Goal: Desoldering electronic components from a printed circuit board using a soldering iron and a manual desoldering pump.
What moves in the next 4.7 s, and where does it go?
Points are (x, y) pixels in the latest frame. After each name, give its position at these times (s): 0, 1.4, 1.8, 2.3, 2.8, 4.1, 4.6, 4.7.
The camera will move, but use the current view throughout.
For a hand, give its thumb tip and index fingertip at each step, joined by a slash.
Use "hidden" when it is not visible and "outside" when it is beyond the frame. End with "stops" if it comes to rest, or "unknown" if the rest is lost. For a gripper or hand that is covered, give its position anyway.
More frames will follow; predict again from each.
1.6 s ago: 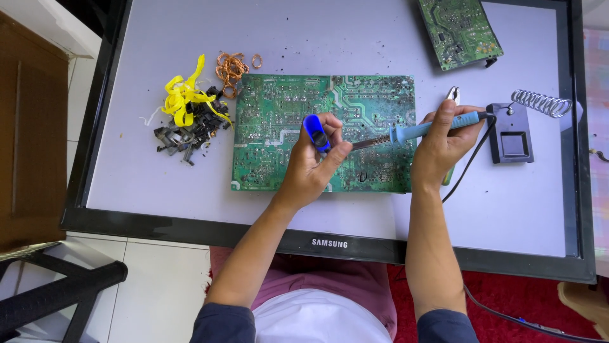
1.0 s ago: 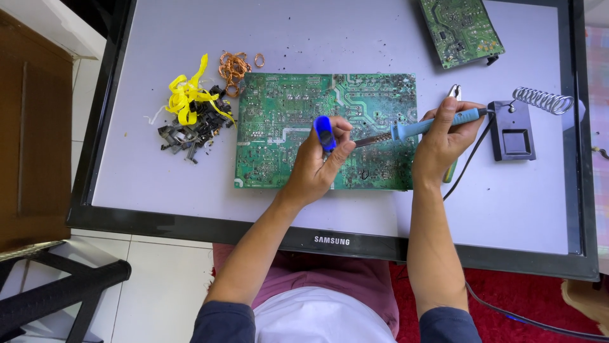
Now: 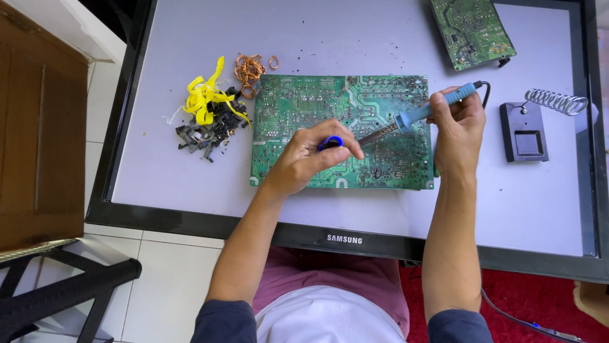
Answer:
light blue soldering iron: (409, 118) (402, 131) (403, 133) (412, 132) (413, 130) (407, 134) stops
blue desoldering pump: (330, 144) (296, 105) (293, 118) (306, 124) (314, 129) (282, 120) (305, 131) (308, 133)
left hand: (349, 151)/(363, 154) (323, 109)/(303, 84) (314, 121)/(303, 99) (329, 131)/(320, 112) (336, 136)/(331, 123) (300, 117)/(314, 111) (321, 130)/(335, 125) (324, 133)/(337, 128)
right hand: (436, 94)/(443, 93) (425, 111)/(442, 105) (423, 115)/(443, 107) (439, 106)/(452, 103) (440, 105)/(453, 103) (427, 115)/(450, 108) (428, 124)/(453, 114) (428, 118)/(450, 111)

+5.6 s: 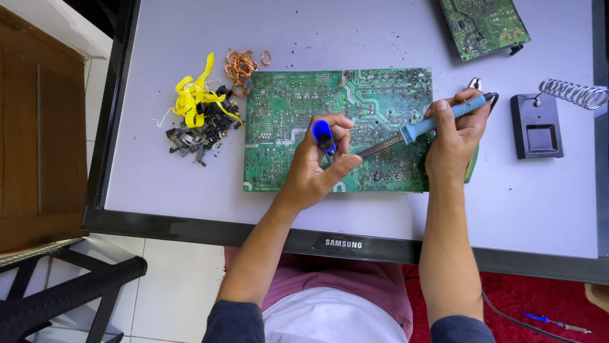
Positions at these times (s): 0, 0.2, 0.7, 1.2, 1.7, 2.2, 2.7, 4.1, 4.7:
blue desoldering pump: (325, 141) (325, 136) (282, 120) (291, 123) (293, 118) (276, 114) (294, 128) (278, 134) (288, 117)
left hand: (359, 159)/(350, 129) (349, 142)/(347, 124) (288, 127)/(309, 119) (296, 120)/(320, 143) (307, 118)/(325, 114) (290, 110)/(308, 102) (307, 128)/(324, 120) (272, 146)/(303, 143) (304, 121)/(329, 111)
right hand: (442, 99)/(462, 95) (443, 98)/(461, 95) (435, 99)/(451, 95) (433, 101)/(450, 98) (428, 116)/(457, 111) (428, 125)/(456, 111) (438, 104)/(458, 103) (445, 96)/(463, 101) (437, 101)/(455, 98)

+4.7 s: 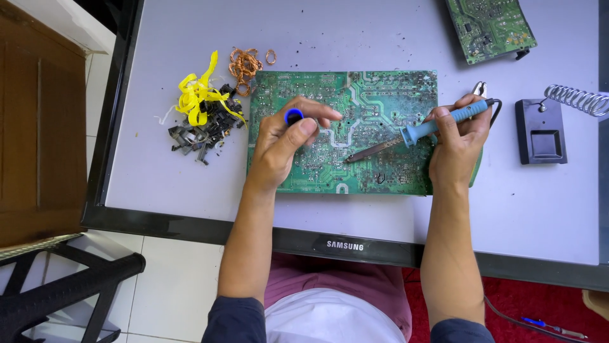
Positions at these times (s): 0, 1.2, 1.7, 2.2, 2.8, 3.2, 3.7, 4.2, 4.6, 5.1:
light blue soldering iron: (418, 131) (424, 128) (425, 130) (438, 127) (437, 126) (436, 128) (428, 130) stops
blue desoldering pump: (295, 119) (272, 122) (312, 124) (323, 125) (333, 121) (279, 128) (271, 129) (270, 134) (276, 131) (276, 125)
left hand: (311, 123)/(337, 114) (288, 118)/(300, 110) (330, 123)/(342, 113) (342, 124)/(353, 118) (359, 128)/(358, 112) (318, 125)/(311, 117) (277, 132)/(298, 117) (235, 129)/(294, 145) (272, 125)/(312, 135) (296, 122)/(316, 109)
right hand: (444, 105)/(462, 103) (449, 110)/(470, 104) (453, 105)/(473, 113) (474, 105)/(520, 121) (476, 104)/(484, 112) (475, 105)/(481, 118) (460, 109)/(476, 114) (453, 110)/(478, 111) (451, 121)/(476, 109) (459, 109)/(474, 108)

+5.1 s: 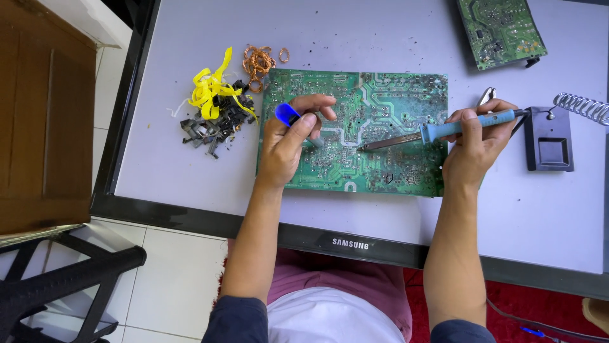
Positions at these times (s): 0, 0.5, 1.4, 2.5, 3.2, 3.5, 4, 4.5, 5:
light blue soldering iron: (438, 131) (452, 126) (451, 126) (405, 133) (410, 131) (413, 133) (412, 129) (424, 129) (417, 132)
blue desoldering pump: (292, 119) (317, 112) (343, 107) (296, 120) (302, 126) (281, 117) (304, 110) (313, 113) (308, 118)
left hand: (312, 117)/(332, 104) (332, 107)/(348, 105) (371, 117)/(371, 101) (312, 123)/(340, 122) (317, 123)/(336, 101) (306, 118)/(297, 92) (333, 111)/(315, 86) (336, 116)/(331, 99) (325, 131)/(337, 120)
right hand: (470, 112)/(485, 112) (495, 110)/(502, 117) (493, 109)/(500, 117) (432, 119)/(447, 114) (441, 114)/(454, 111) (441, 114)/(459, 112) (441, 110)/(455, 111) (460, 109)/(470, 120) (451, 109)/(459, 111)

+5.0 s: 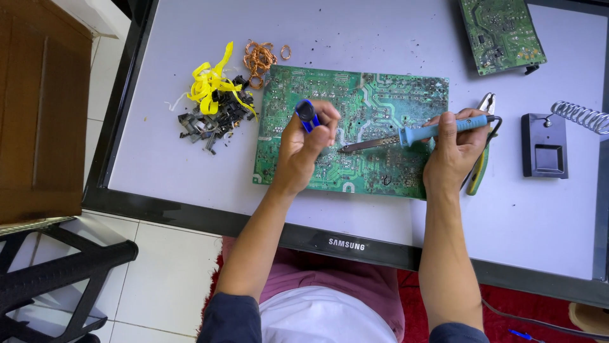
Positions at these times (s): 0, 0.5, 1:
blue desoldering pump: (309, 117) (303, 128) (297, 113)
left hand: (326, 130)/(338, 120) (319, 128)/(333, 154) (310, 108)/(334, 95)

